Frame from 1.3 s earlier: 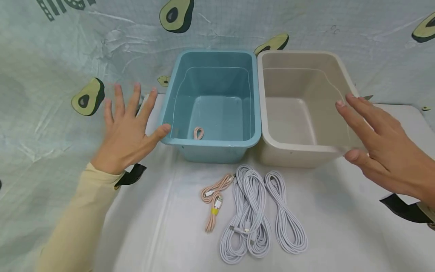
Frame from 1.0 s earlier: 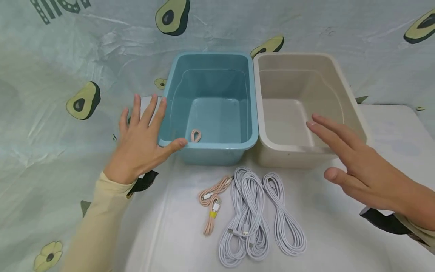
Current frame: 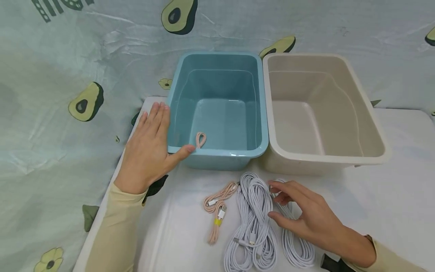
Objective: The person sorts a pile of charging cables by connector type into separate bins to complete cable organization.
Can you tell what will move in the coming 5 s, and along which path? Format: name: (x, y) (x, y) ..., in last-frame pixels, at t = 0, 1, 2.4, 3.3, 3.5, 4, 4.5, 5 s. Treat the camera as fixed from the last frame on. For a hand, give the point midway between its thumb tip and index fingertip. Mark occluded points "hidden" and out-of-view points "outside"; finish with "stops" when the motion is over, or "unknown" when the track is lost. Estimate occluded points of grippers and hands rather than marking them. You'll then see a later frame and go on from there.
coiled white charging cable: (262, 221) (262, 221) (265, 220) (265, 215) (266, 214) (272, 222) (281, 205) (275, 146)
right hand: (264, 199) (258, 207) (260, 208) (258, 201) (258, 200) (261, 205) (273, 186) (271, 129)

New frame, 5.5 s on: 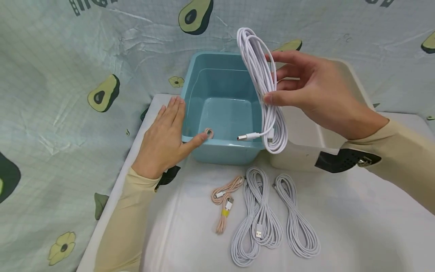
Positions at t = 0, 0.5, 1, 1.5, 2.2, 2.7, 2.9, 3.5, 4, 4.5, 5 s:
coiled white charging cable: (266, 94) (240, 80) (232, 79) (225, 85) (226, 98) (233, 118) stops
right hand: (263, 81) (237, 67) (228, 68) (222, 76) (223, 82) (222, 77) (222, 76) (235, 88) (255, 122) (278, 167) (291, 198)

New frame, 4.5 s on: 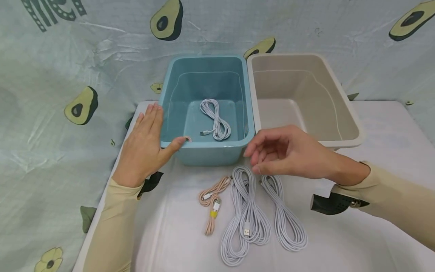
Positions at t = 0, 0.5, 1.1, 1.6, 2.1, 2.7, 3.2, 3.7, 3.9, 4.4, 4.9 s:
coiled white charging cable: (281, 209) (281, 209) (281, 209) (281, 208) (283, 208) (279, 203) (278, 201) (276, 200) (274, 197) (269, 176) (256, 139)
right hand: (248, 165) (267, 193) (275, 191) (275, 189) (272, 192) (270, 188) (269, 183) (265, 180) (263, 178) (258, 155) (249, 116)

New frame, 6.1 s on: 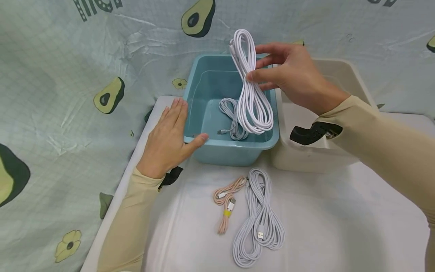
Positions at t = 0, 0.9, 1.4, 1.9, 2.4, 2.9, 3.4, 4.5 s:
coiled white charging cable: (249, 82) (237, 88) (228, 96) (233, 122) stops
right hand: (247, 65) (233, 74) (225, 83) (225, 88) (223, 87) (223, 85) (221, 90) (226, 100)

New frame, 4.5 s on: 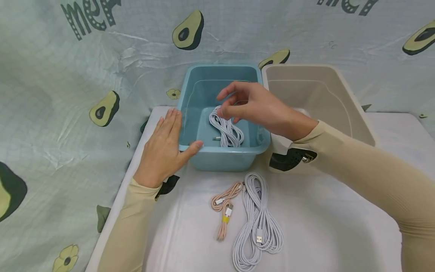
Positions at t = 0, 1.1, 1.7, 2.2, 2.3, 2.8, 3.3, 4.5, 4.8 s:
right hand: (216, 107) (240, 165) (248, 189) (253, 191) (255, 189) (263, 192) (267, 201) (262, 202) (262, 205)

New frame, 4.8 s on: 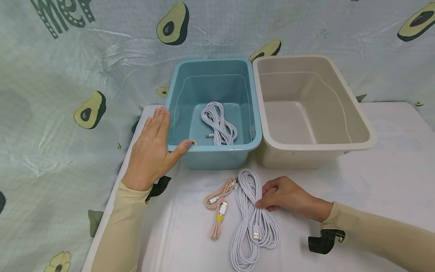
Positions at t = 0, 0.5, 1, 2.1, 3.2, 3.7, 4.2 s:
coiled white charging cable: (257, 206) (257, 204) (257, 204) (243, 202) (236, 196) (245, 188) (247, 176)
right hand: (256, 202) (255, 198) (253, 201) (238, 196) (228, 188) (236, 180) (240, 168)

